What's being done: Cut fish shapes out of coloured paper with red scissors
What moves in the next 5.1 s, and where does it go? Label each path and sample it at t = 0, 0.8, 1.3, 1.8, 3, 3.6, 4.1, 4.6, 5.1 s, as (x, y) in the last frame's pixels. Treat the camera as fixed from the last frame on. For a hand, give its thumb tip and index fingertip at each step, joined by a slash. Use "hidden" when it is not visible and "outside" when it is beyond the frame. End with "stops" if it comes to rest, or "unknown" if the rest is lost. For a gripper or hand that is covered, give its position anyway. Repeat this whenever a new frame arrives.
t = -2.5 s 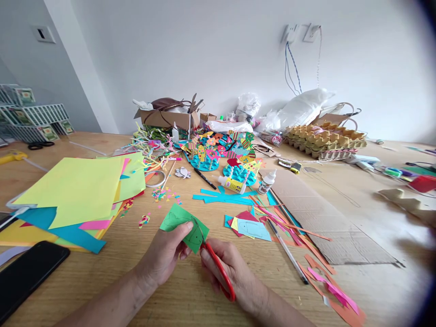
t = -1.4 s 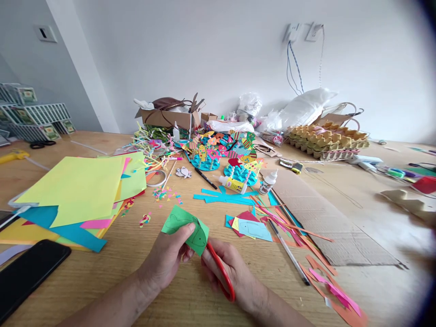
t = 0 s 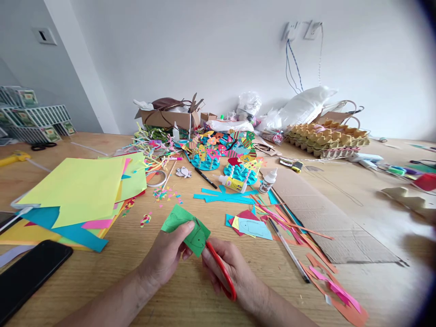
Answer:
green paper with fish outline: (187, 224) (184, 225) (185, 225) (184, 225) (187, 220) (192, 222) (207, 231) (205, 222) (190, 206)
red scissors: (217, 259) (216, 257) (215, 255) (215, 256) (218, 254) (242, 221) (240, 219) (242, 220) (225, 252)
left hand: (195, 222)/(189, 233) (193, 221)/(186, 232) (195, 223)/(191, 233) (195, 223)/(194, 230) (199, 222)/(200, 226) (204, 227)/(200, 227) (206, 232)/(210, 231) (210, 232)/(207, 237) (194, 213)/(193, 216)
right hand: (200, 247)/(205, 267) (198, 248)/(211, 269) (196, 250)/(210, 267) (199, 249)/(210, 268) (201, 243)/(209, 264) (229, 224)/(231, 230) (222, 226)/(229, 219) (223, 221)/(231, 218) (206, 241)/(217, 259)

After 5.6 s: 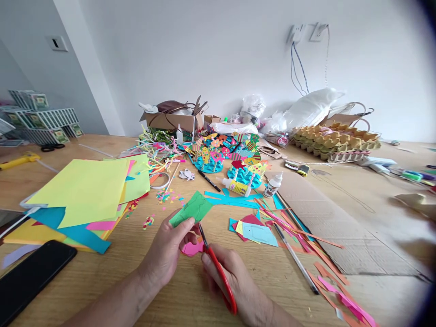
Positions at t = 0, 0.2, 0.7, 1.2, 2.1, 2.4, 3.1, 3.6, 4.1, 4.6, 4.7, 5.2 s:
green paper with fish outline: (192, 210) (195, 212) (197, 215) (198, 216) (198, 215) (199, 215) (202, 215) stops
left hand: (197, 218)/(197, 218) (200, 222)/(201, 224) (203, 225)/(203, 227) (204, 225)/(204, 227) (204, 224)/(206, 224) (203, 222)/(205, 225) (204, 225)/(205, 225) stops
right hand: (198, 252)/(208, 277) (202, 249)/(206, 272) (203, 246)/(200, 266) (203, 246)/(201, 268) (203, 246)/(212, 270) (200, 249)/(212, 270) (204, 246)/(213, 270) (204, 248)/(213, 273) stops

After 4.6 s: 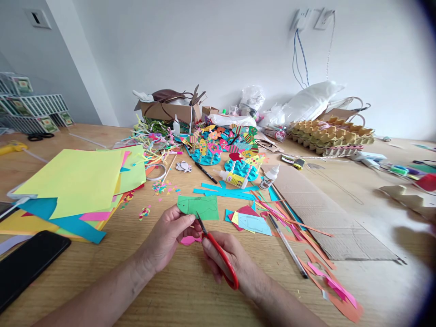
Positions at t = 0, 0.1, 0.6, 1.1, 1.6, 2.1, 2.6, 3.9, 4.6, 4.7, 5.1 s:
green paper with fish outline: (198, 207) (198, 207) (199, 208) (201, 209) (202, 210) (202, 210) (203, 211) (199, 205) (192, 217) stops
left hand: (199, 216)/(199, 218) (199, 216)/(200, 218) (198, 216)/(200, 217) (198, 215)/(200, 217) (198, 215)/(200, 218) (198, 214)/(200, 218) (198, 214)/(199, 220) (200, 215)/(198, 205) (202, 218)/(202, 221) (202, 219)/(201, 222) (202, 218)/(196, 226)
right hand: (200, 236)/(210, 259) (200, 236)/(210, 260) (199, 238)/(211, 261) (199, 238)/(202, 257) (199, 239)/(208, 258) (201, 238)/(209, 258) (194, 244)/(213, 259) (205, 233)/(212, 259) (204, 235)/(212, 262) stops

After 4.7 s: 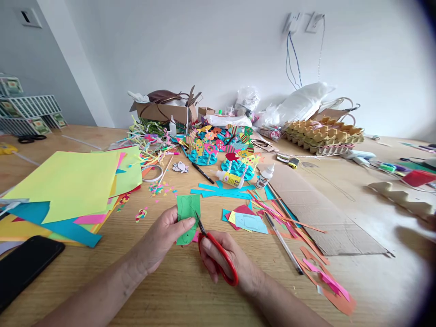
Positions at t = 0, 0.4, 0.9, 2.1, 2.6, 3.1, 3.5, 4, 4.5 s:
left hand: (199, 219)/(197, 222) (199, 218)/(193, 226) (200, 219)/(193, 230) (200, 220)/(193, 231) (199, 220)/(194, 228) (199, 220)/(193, 228) (196, 216)/(196, 221) stops

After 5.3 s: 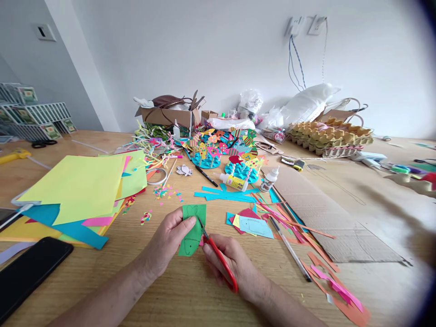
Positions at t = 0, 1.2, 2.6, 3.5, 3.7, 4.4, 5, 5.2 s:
green paper with fish outline: (192, 228) (192, 229) (191, 230) (205, 233) (202, 234) (205, 232) stops
red scissors: (216, 253) (216, 253) (215, 254) (225, 264) stops
left hand: (199, 217)/(200, 223) (197, 217)/(198, 223) (194, 214)/(194, 220) (200, 220)/(198, 229) (200, 220)/(196, 230) (201, 219)/(198, 226) (202, 221)/(199, 233) (201, 221)/(199, 234)
right hand: (200, 244)/(209, 263) (199, 249)/(212, 265) (196, 249)/(214, 262) (204, 242)/(207, 265) (203, 241)/(209, 272) (203, 243)/(207, 266) stops

